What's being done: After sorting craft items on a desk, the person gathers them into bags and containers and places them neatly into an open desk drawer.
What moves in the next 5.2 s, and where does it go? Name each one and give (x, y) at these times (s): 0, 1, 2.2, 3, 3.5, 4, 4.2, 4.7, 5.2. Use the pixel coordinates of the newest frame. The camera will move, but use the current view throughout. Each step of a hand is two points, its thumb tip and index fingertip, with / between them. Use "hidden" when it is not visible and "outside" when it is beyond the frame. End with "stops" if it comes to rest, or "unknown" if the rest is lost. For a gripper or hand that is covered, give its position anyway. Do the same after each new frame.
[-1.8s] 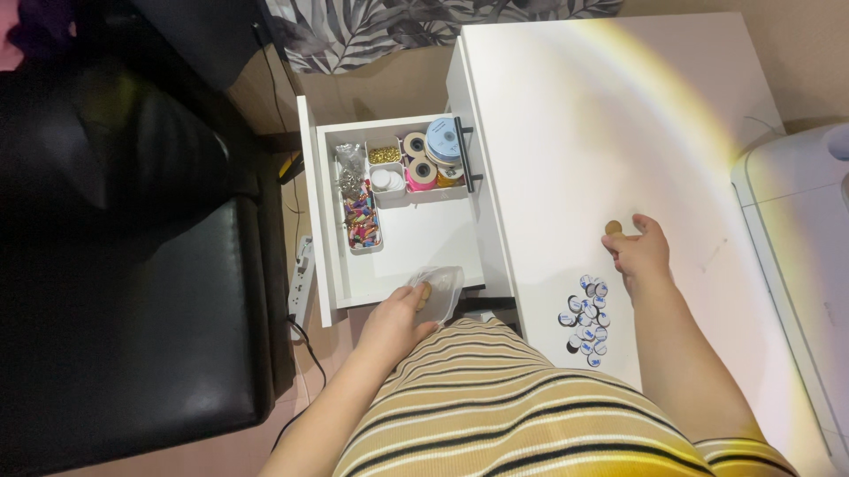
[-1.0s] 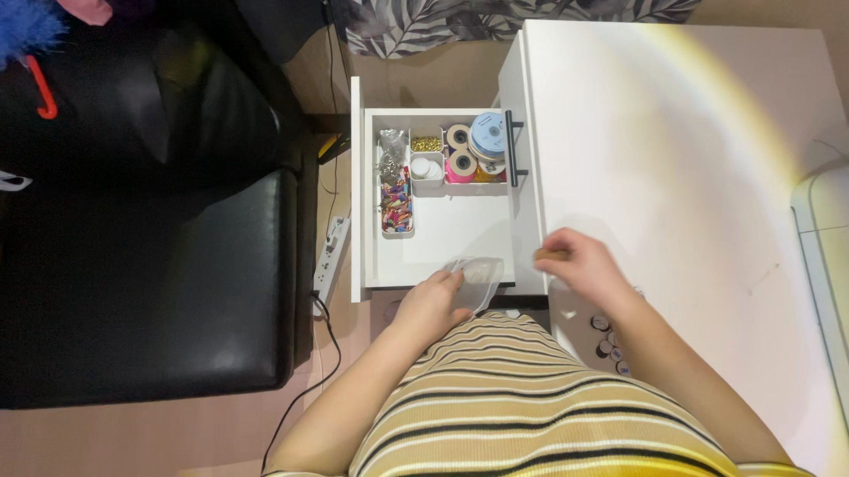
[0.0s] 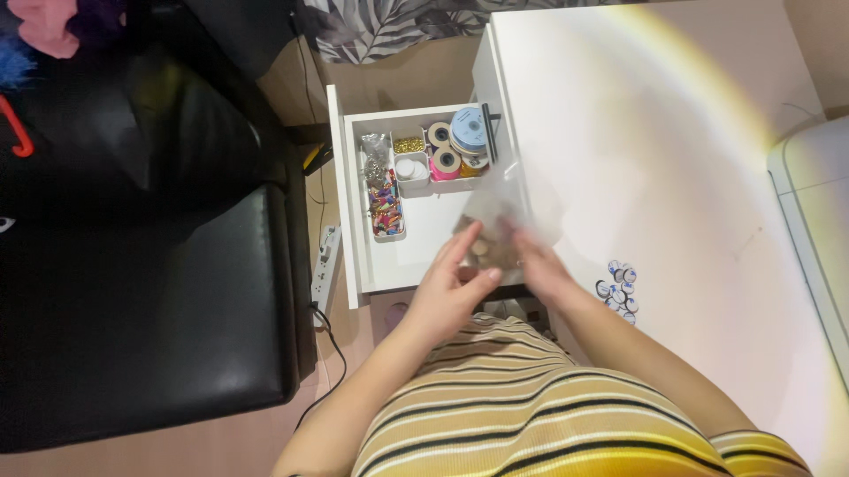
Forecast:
clear plastic bag of wooden discs: (494, 228) (486, 277) (501, 311) (429, 301) (379, 301) (369, 307) (375, 304) (381, 297) (409, 289)
left hand: (496, 272)/(477, 224) (489, 343)/(481, 294) (473, 334)/(470, 302) (421, 306)/(425, 296) (373, 307)/(368, 305) (365, 311)/(357, 315) (371, 311)/(369, 313) (357, 301)/(354, 305) (359, 292)/(350, 305)
right hand: (504, 220)/(505, 226) (511, 290)/(506, 284) (519, 308)/(522, 320) (436, 306)/(432, 297) (387, 300)/(382, 299) (369, 312)/(375, 313) (374, 311)/(374, 306) (406, 292)/(407, 287) (461, 279)/(472, 285)

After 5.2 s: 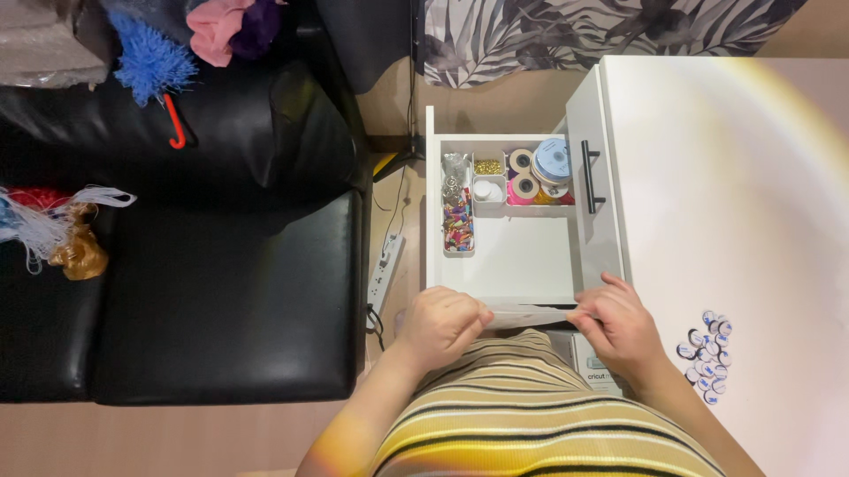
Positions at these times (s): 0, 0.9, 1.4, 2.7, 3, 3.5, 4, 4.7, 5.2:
clear plastic bag of wooden discs: (525, 317) (505, 336) (501, 344) (494, 269) (508, 256) (532, 235) (503, 229) (500, 219) (500, 219)
left hand: (492, 316)/(476, 325) (462, 327)/(454, 334) (468, 341)/(470, 305) (486, 267)/(478, 266) (501, 251)/(498, 252) (528, 230)/(524, 232) (510, 218)/(483, 221) (455, 317)/(449, 321) (466, 312)/(461, 310)
right hand: (569, 313)/(577, 319) (516, 346)/(502, 335) (514, 349)/(530, 283) (604, 272)/(639, 246) (602, 273)/(633, 249) (601, 269)/(632, 249) (607, 271)/(638, 247) (674, 261)/(703, 249) (677, 307)/(736, 301)

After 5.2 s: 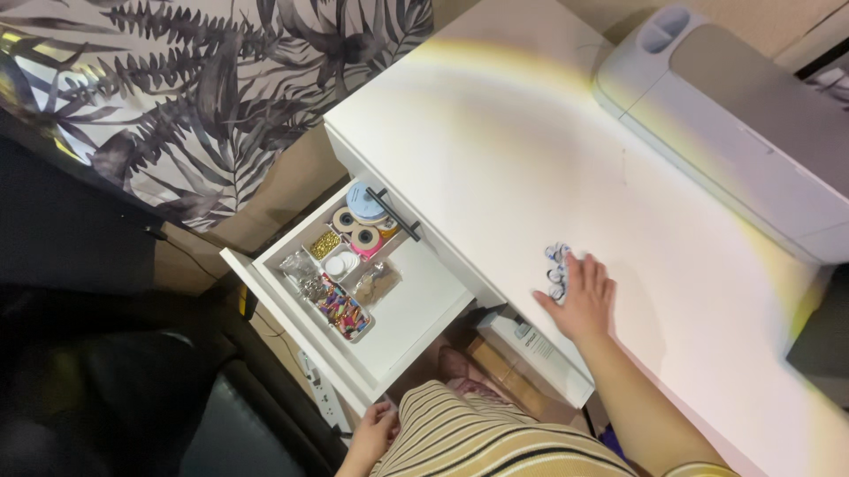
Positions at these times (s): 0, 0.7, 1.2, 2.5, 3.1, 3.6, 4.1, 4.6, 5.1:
bunch of black and white adhesive discs: (558, 272) (538, 253) (544, 244) (514, 316) (522, 325) (505, 321) (507, 337) (506, 336) (512, 328)
left hand: (393, 408)/(390, 405) (440, 377)/(433, 368) (464, 299)/(473, 286) (497, 292)/(515, 276) (499, 297)/(514, 278) (480, 299)/(498, 287) (494, 310)/(498, 285) (495, 303)/(501, 284) (497, 301)/(507, 277)
right hand: (535, 291)/(569, 253) (528, 254)/(535, 254) (530, 242)/(530, 243) (529, 361)/(530, 330) (524, 348)/(521, 317) (532, 332)/(534, 327) (512, 356)/(506, 317) (519, 344)/(514, 334) (512, 354)/(512, 311)

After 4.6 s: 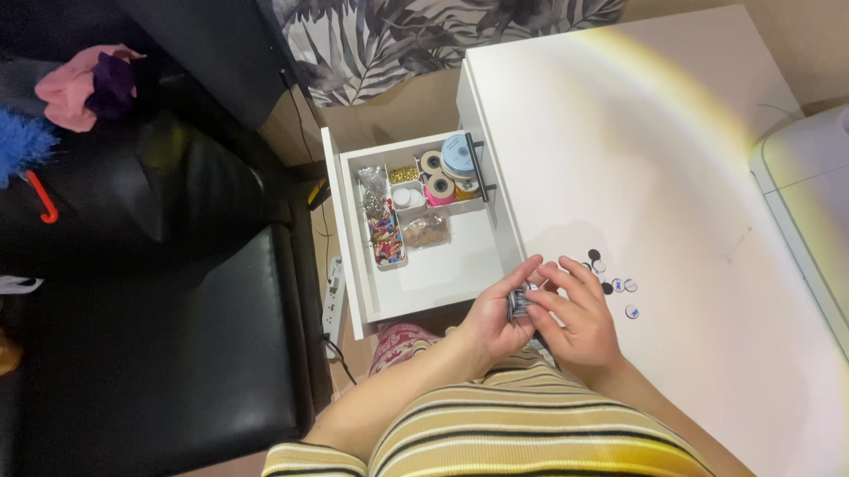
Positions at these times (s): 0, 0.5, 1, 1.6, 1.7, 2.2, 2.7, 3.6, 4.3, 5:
bunch of black and white adhesive discs: (520, 302) (529, 297) (529, 302) (531, 295) (529, 294) (537, 284) (528, 297) stops
left hand: (525, 275)/(539, 263) (528, 271)/(548, 257) (525, 297)/(549, 260) (524, 263)/(553, 254) (521, 265)/(545, 258) (540, 277)/(549, 253) (530, 265)/(550, 253) (531, 285)/(547, 260) stops
right hand: (530, 304)/(530, 293) (518, 313)/(538, 274) (524, 316)/(542, 292) (512, 325)/(544, 290) (507, 329)/(542, 286) (526, 304)/(554, 269) (522, 312)/(537, 283) (553, 295)/(556, 293) (545, 298)/(540, 297) (543, 304)/(544, 305)

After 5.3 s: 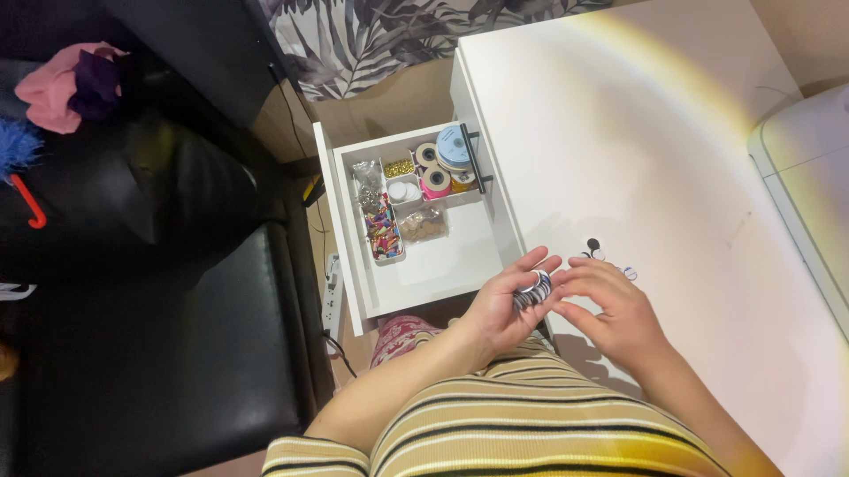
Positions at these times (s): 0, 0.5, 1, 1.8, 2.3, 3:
left hand: (533, 279)/(543, 254) (515, 263)/(550, 263) (539, 269)/(553, 263) (530, 275)/(545, 255) (525, 263)/(552, 255) (536, 288)/(551, 259)
right hand: (551, 307)/(556, 297) (533, 294)/(529, 285) (560, 278)/(556, 272) (557, 283)/(558, 283) (534, 297)/(535, 278) (555, 283)/(556, 276)

